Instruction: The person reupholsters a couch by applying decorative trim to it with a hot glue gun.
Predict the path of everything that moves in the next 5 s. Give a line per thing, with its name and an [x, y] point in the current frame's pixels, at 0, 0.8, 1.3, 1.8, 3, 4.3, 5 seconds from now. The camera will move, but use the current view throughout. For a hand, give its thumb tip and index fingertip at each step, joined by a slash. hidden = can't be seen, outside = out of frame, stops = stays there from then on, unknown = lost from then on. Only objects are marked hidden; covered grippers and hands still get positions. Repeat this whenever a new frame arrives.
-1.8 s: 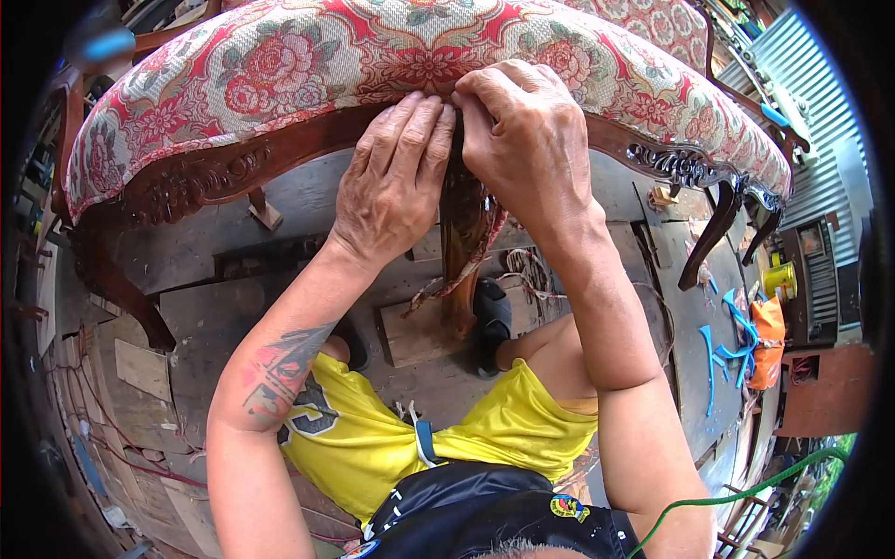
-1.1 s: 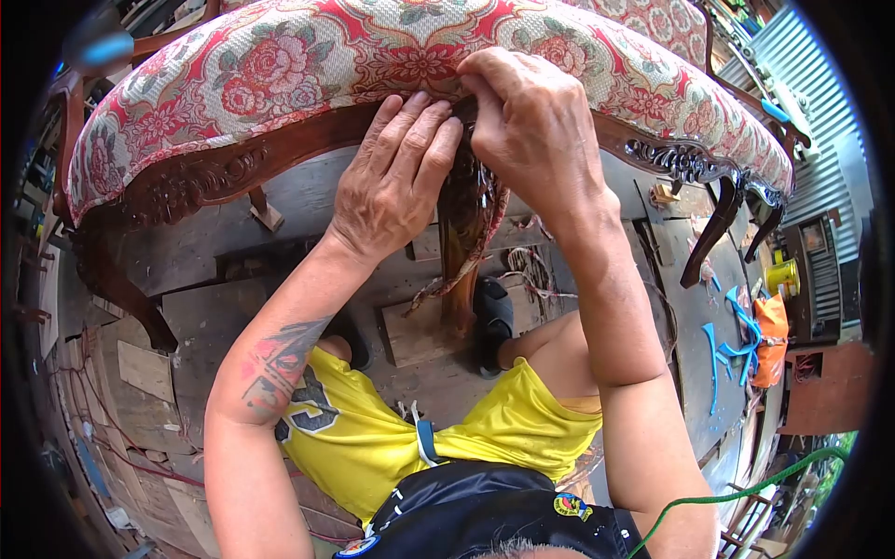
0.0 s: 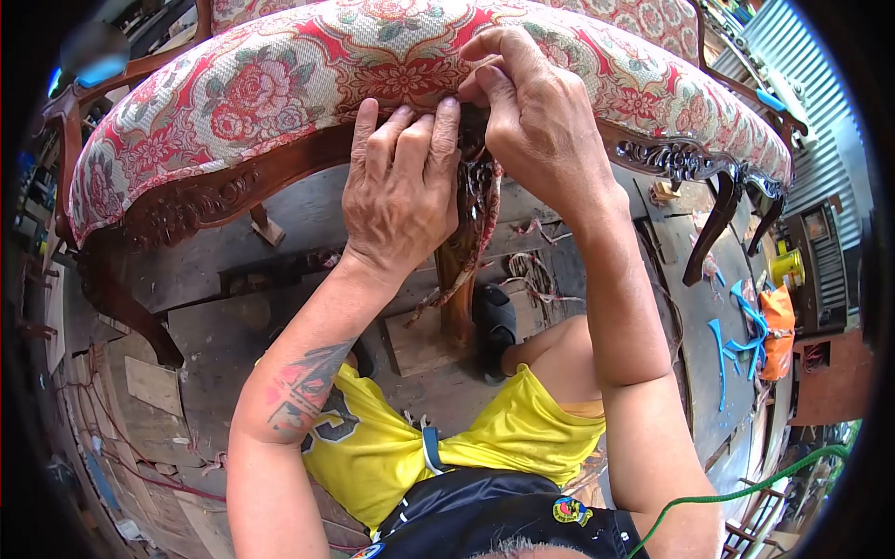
floral fabric trim strip: [492, 210] [493, 213] [491, 222] [492, 223] [493, 226] [488, 226] [484, 232]
left hand: [441, 155]/[459, 99] [458, 152]/[456, 99] [465, 164]/[451, 103] [468, 167]/[450, 103] [457, 152]/[446, 102] [451, 152]/[451, 101] [439, 169]/[437, 141]
right hand: [490, 75]/[472, 55] [489, 130]/[472, 101] [486, 134]/[470, 99] [488, 135]/[470, 98] [486, 129]/[468, 96] [481, 137]/[466, 94] [453, 124]/[456, 103]

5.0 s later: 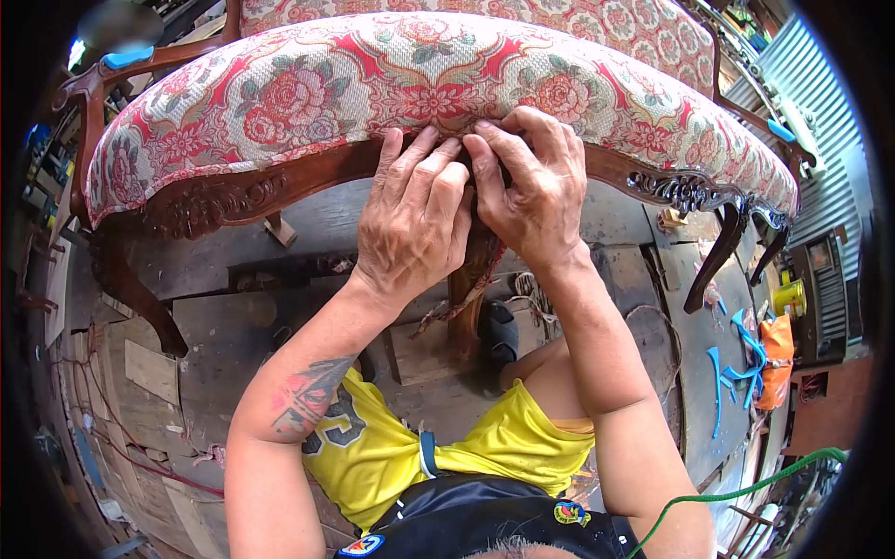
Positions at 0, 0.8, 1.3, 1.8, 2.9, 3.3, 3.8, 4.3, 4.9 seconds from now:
floral fabric trim strip: [498, 253] [494, 257] [495, 258] [496, 261] [490, 260] [485, 265] [490, 260] [491, 260] [497, 257]
left hand: [460, 190]/[461, 164] [438, 183]/[441, 168] [427, 178]/[444, 139] unknown

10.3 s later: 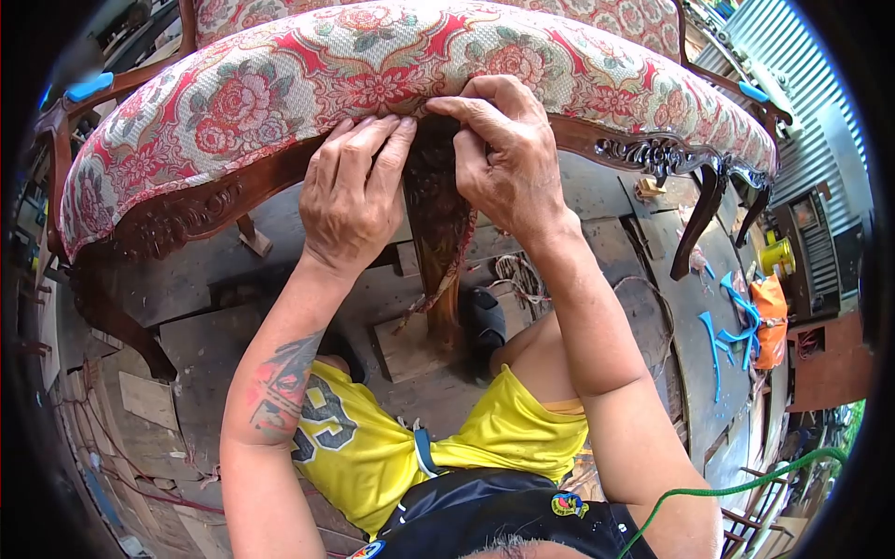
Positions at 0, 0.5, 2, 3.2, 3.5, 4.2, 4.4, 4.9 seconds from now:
floral fabric trim strip: [467, 231] [473, 233] [478, 229] [481, 223] [462, 211] [448, 269] [442, 248] [392, 209]
left hand: [388, 152]/[408, 117] [374, 134]/[405, 115] [387, 120]/[422, 110] [387, 120]/[425, 113] [385, 121]/[423, 114] [395, 123]/[422, 112] [391, 124]/[424, 112] [352, 111]/[401, 105]
right hand: [462, 131]/[438, 109] [455, 125]/[440, 108] [459, 116]/[450, 101] [480, 112]/[485, 100] [468, 133]/[466, 123] [439, 153]/[445, 130] [449, 142]/[454, 141] [622, 348]/[623, 341]

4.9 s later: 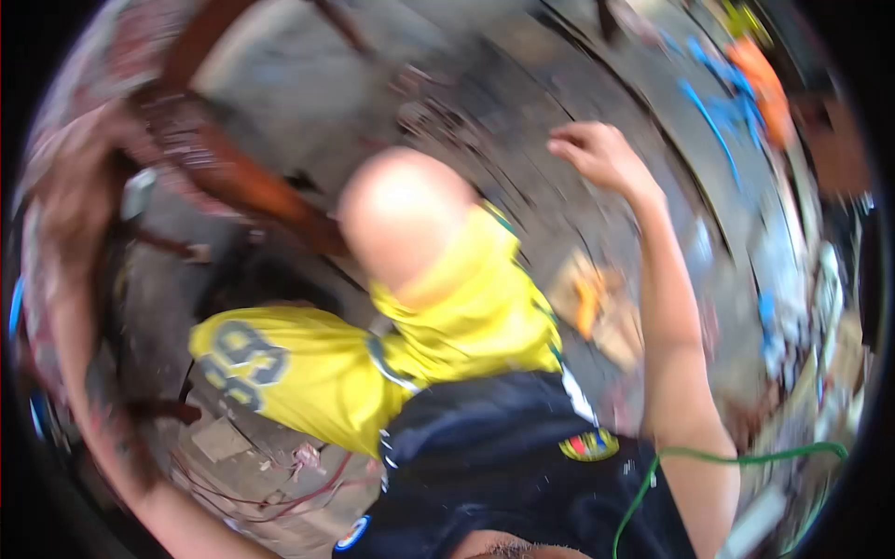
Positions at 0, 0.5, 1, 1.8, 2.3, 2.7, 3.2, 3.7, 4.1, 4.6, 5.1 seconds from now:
floral fabric trim strip: [175, 182] [157, 185] [171, 155] stops
orange hot glue gun: [587, 293] [587, 293] [602, 286] [182, 64] [195, 66] [199, 45] [202, 45] [212, 45] [213, 49] [206, 54] [204, 54]
left hand: [97, 161]/[110, 127] [106, 134]/[120, 105] [106, 146]/[122, 107] stops
right hand: [559, 149]/[562, 140] [589, 320]/[601, 318] [593, 290]/[605, 283] [237, 117]/[230, 102] [228, 85]/[232, 102] [237, 63]/[231, 74] [222, 67]/[229, 75] [214, 76]/[227, 78] [216, 83]/[229, 83] [215, 92]/[222, 89] [213, 96]/[222, 88]

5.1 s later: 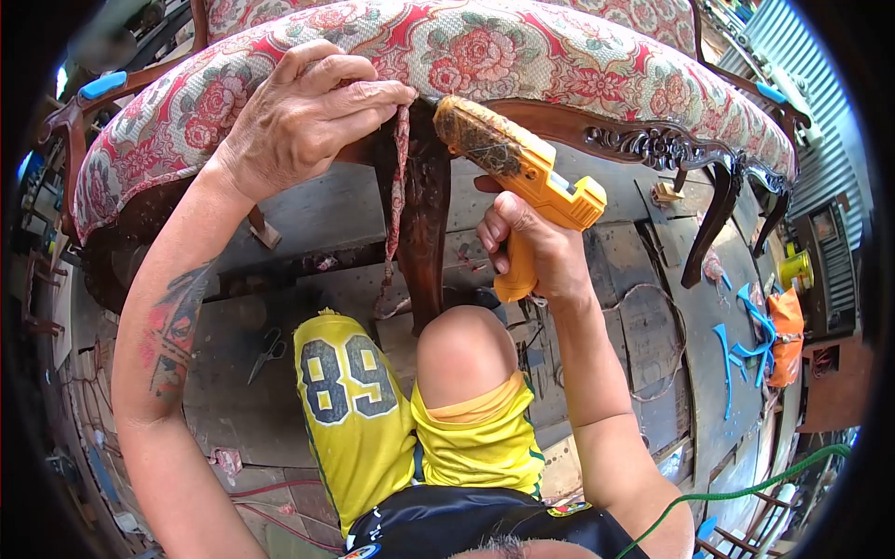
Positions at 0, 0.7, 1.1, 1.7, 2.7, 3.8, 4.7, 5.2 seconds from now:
orange hot glue gun: [523, 166] [526, 167] [526, 168] [528, 170] [531, 173] [533, 177] [538, 182] [540, 183]
right hand: [493, 196]/[481, 181] [498, 198]/[485, 183] [497, 199]/[485, 185] [502, 198]/[488, 184] [507, 204]/[490, 189] [511, 207]/[493, 193] [515, 211]/[498, 196] [517, 212]/[498, 198]

